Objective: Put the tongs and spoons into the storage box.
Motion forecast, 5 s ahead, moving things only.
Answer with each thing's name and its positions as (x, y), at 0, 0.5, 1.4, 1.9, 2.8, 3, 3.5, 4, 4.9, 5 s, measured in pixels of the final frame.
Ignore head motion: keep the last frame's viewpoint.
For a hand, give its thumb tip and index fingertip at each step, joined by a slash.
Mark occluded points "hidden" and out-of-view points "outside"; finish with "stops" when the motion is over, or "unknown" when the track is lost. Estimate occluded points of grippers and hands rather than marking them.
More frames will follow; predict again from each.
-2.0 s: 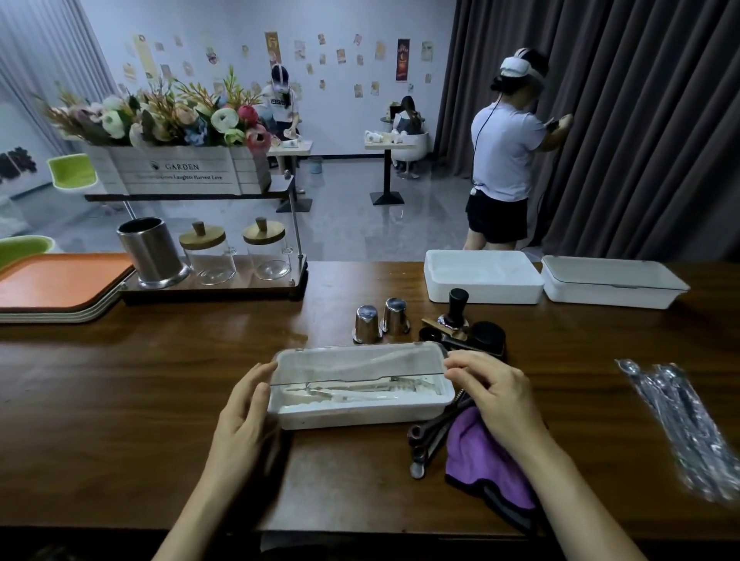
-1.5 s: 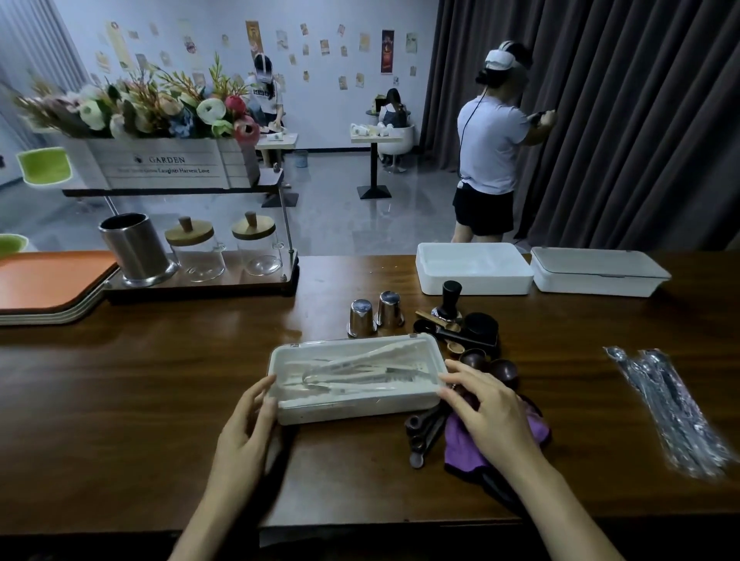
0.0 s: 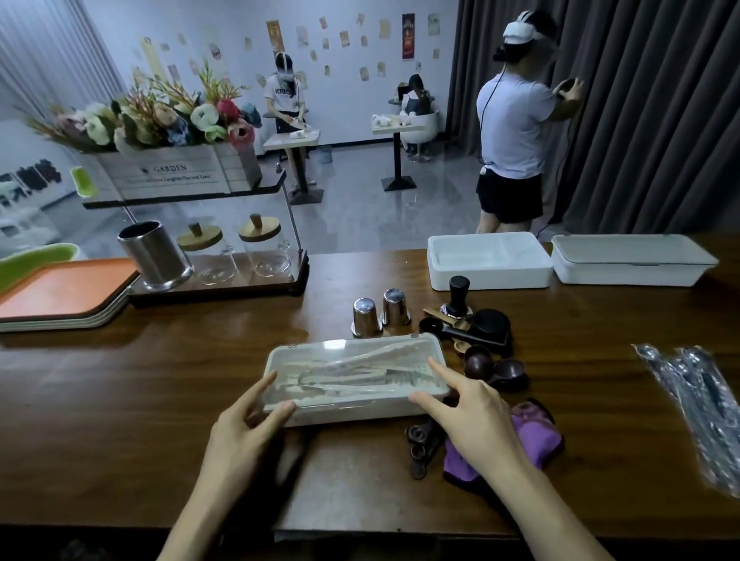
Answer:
white lidded box with tongs: (355, 379) (348, 262) (360, 259) stops
white lidded box with drain grid: (631, 260) (631, 260) (631, 260) (631, 260) (631, 260) (631, 260) (623, 258) (651, 283) outside outside
left hand: (300, 405)/(280, 368) (288, 274)/(272, 247) (325, 262)/(311, 250) (325, 266)/(315, 261) (575, 256)/(550, 231) (625, 249)/(594, 226) (609, 257)/(579, 244) (617, 290)/(602, 270) (707, 366)/(727, 328) (722, 365)/outside
right hand: (411, 392)/(433, 352) (399, 261)/(420, 232) (389, 254)/(409, 246) (390, 257)/(407, 247) (611, 244)/(607, 235) (676, 240)/(673, 234) (699, 258)/(702, 249) outside outside outside

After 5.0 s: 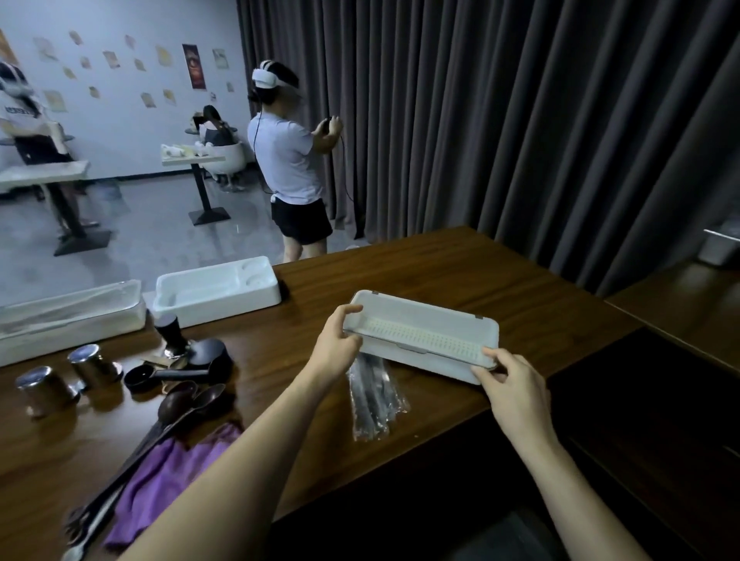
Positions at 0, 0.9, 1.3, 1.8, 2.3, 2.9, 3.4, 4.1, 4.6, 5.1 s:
white lidded box with drain grid: (421, 337) (423, 320) (404, 317) stops
plastic-wrapped long metal spoon: hidden hidden (358, 342) (359, 340) (355, 348) (355, 348) (352, 347) (358, 350) (396, 305) (408, 326)
left hand: (357, 342)/(365, 309) (389, 349)/(383, 326) (356, 358)/(350, 336) (382, 352)/(374, 323) (409, 337)/(392, 320) (409, 335)/(392, 319) (349, 349)/(348, 326) (358, 350)/(356, 331) (401, 301)/(393, 299) (414, 317)/(404, 311)
right hand: (476, 367)/(481, 352) (446, 366)/(459, 351) (421, 357)/(436, 343) (414, 356)/(430, 342) (436, 331)/(434, 319) (446, 322)/(454, 294) (430, 339)/(452, 302) (433, 337)/(448, 306) stops

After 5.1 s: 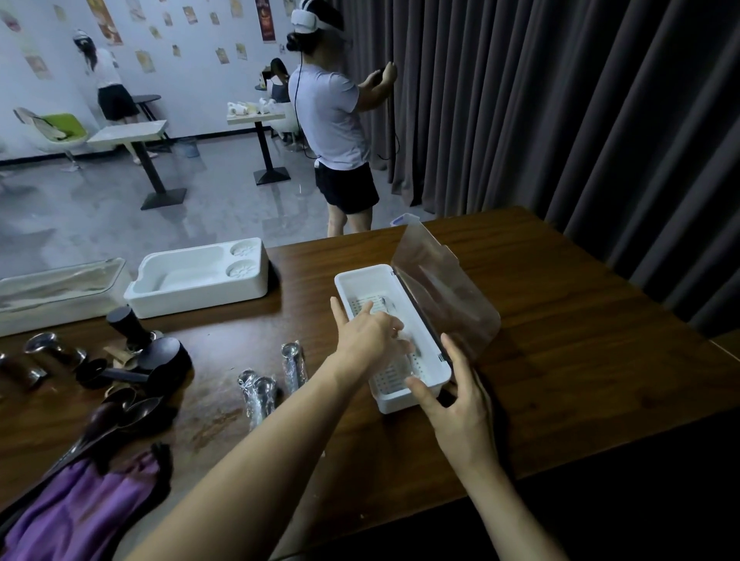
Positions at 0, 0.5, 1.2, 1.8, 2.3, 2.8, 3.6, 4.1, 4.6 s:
plastic-wrapped long metal spoon: (298, 382) (299, 391) (300, 402) (372, 325) (383, 342) (390, 337) stops
plastic-wrapped long metal spoon: hidden hidden hidden hidden hidden hidden (258, 454) (256, 415) (377, 326)
left hand: (408, 336)/(401, 324) (329, 347)/(341, 326) (310, 378)/(311, 358) (381, 309)/(368, 288) (395, 323)/(389, 308) (323, 347)/(323, 329) (276, 432)/(265, 402) (258, 392)/(267, 373) (379, 309)/(377, 299)

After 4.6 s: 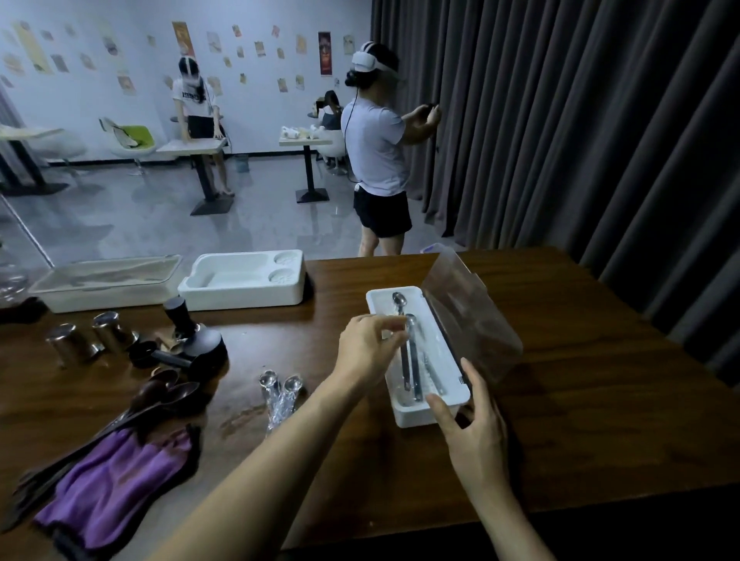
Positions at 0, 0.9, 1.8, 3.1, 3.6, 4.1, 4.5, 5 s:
plastic-wrapped long metal spoon: (404, 342) (400, 357) (400, 357) hidden hidden hidden hidden hidden
plastic-wrapped long metal spoon: (284, 414) (284, 414) (277, 439) (402, 348) (399, 362) (403, 364) (397, 359) (397, 359)
left hand: (406, 327)/(406, 317) (369, 343)/(366, 325) (288, 422)/(293, 396) (402, 339)/(401, 323) (405, 344)/(405, 324) (417, 346)/(414, 350) (420, 351)/(413, 349) (357, 368)/(354, 341)

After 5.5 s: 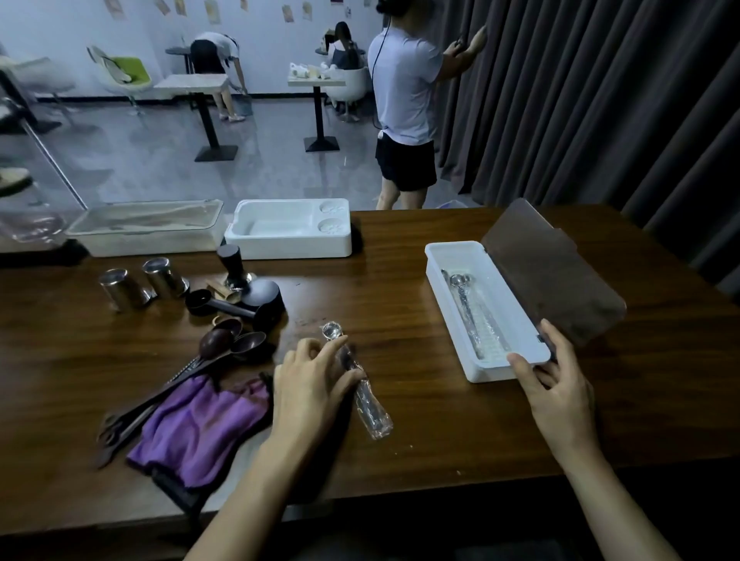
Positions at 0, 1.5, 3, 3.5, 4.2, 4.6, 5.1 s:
white lidded box with drain grid: (484, 310) (492, 308) (486, 309) (458, 311) (453, 311) stops
plastic-wrapped long metal spoon: (356, 379) (506, 290) (488, 321) hidden hidden hidden hidden
left hand: (361, 371)/(343, 339) (490, 284)/(489, 259) (473, 292)/(483, 284) (470, 317)/(453, 294) (462, 322)/(406, 257) (426, 309)/(375, 245) (401, 271)/(401, 246)
right hand: (513, 359)/(542, 323) (514, 361)/(543, 325) (513, 362)/(546, 321) (508, 350)/(570, 296) (526, 329)/(520, 306) (494, 367)/(486, 341) (482, 376)/(479, 350)

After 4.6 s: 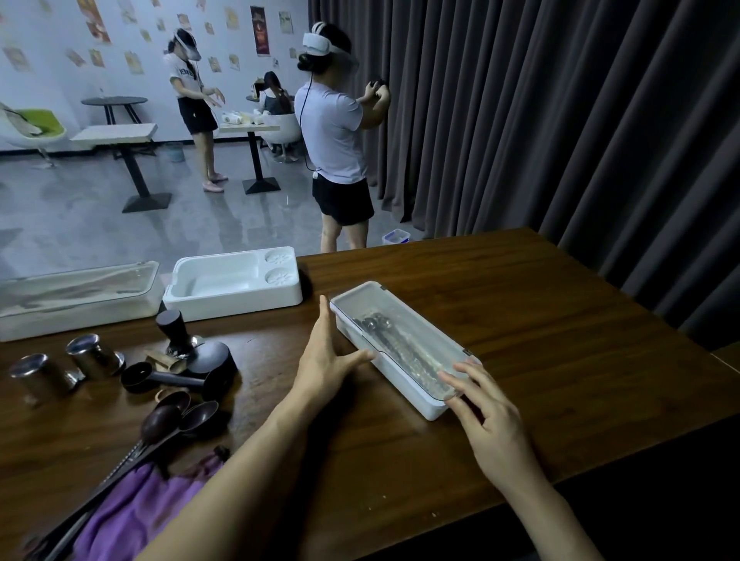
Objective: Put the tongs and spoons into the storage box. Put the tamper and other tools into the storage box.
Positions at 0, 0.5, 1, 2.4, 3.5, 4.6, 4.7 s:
white lidded box with drain grid: (404, 349) (401, 349) (386, 353) (396, 323) (381, 259) (363, 255) (363, 255)
left hand: (380, 351)/(324, 293) (352, 316)/(349, 291) (343, 334)/(328, 320) (352, 349)/(325, 318) (342, 280)/(327, 272) (214, 285)/(189, 266) (213, 289)/(190, 270)
right hand: (450, 398)/(439, 374) (441, 409)/(435, 384) (421, 400)/(430, 384) (444, 331)/(462, 299) (414, 259)/(434, 244) (262, 281)/(294, 258) (260, 281)/(292, 257)

